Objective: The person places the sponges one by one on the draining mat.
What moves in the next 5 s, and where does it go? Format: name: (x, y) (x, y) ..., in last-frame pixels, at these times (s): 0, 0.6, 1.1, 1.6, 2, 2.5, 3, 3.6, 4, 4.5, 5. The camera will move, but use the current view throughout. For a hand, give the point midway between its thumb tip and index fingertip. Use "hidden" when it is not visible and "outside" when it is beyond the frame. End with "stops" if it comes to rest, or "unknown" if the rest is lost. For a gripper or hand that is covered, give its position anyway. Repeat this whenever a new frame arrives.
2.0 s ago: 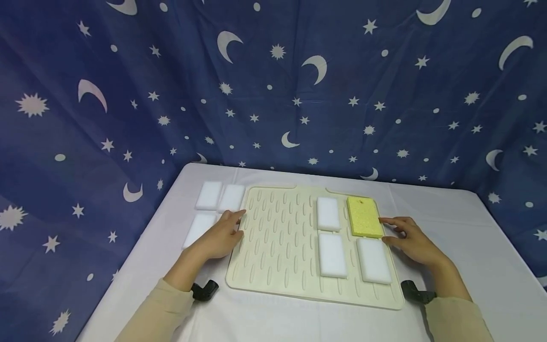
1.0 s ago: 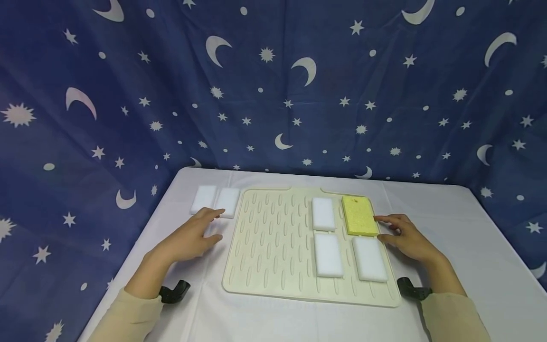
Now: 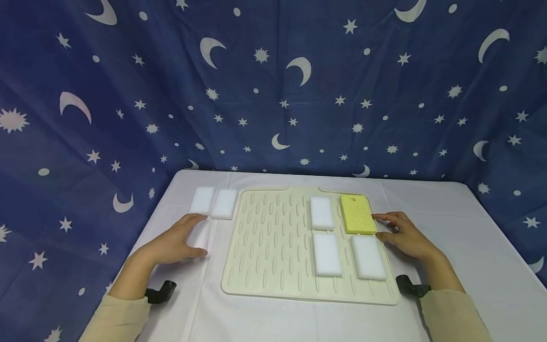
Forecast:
white rectangular sponge: (197, 237) (197, 237) (199, 236) (200, 235) (201, 235) (202, 234) (204, 234) (207, 231) (211, 228) (220, 226) (230, 223)

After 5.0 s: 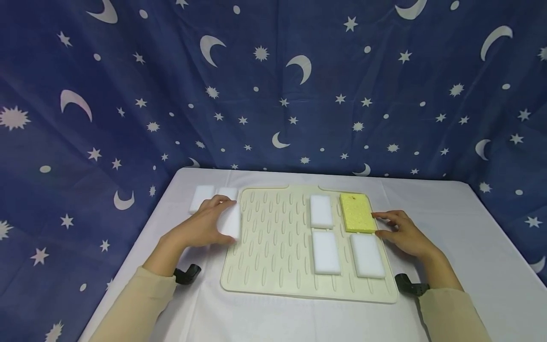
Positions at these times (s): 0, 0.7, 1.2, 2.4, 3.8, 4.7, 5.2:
white rectangular sponge: (229, 221) (241, 218) (250, 214) (267, 210) (286, 207) (291, 208) (292, 208)
left hand: (235, 221) (246, 217) (254, 214) (271, 209) (290, 208) (295, 208) (295, 208)

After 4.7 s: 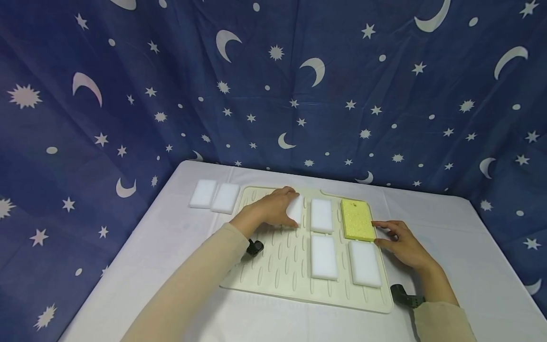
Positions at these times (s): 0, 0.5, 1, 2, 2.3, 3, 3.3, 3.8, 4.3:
left hand: (297, 210) (297, 210) (297, 210) (291, 210) (288, 209) (279, 207) (272, 204) (263, 200) (255, 198)

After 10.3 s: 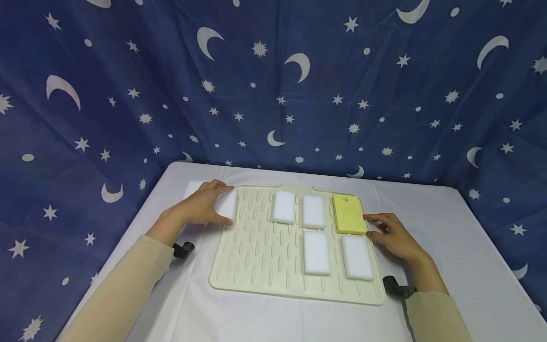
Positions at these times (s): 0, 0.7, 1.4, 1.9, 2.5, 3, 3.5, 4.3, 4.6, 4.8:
white rectangular sponge: (226, 205) (230, 209) (236, 215) (243, 221) (252, 227) (258, 231) stops
left hand: (232, 205) (236, 208) (242, 214) (249, 221) (258, 227) (265, 231) unknown

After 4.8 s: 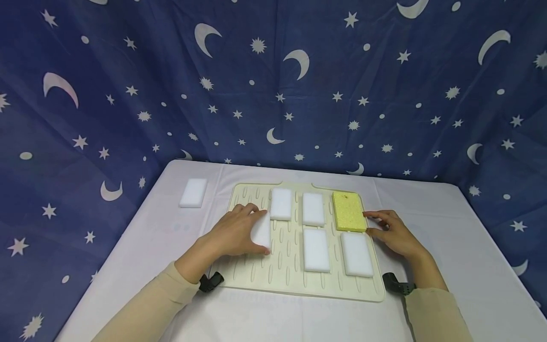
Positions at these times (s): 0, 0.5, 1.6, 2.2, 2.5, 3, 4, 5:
white rectangular sponge: (260, 231) (260, 232) (261, 233) (264, 235) (269, 239) (278, 246) (286, 251) (283, 249)
left hand: (266, 232) (267, 233) (272, 232) (272, 233) (276, 237) (286, 245) (293, 251) (290, 246)

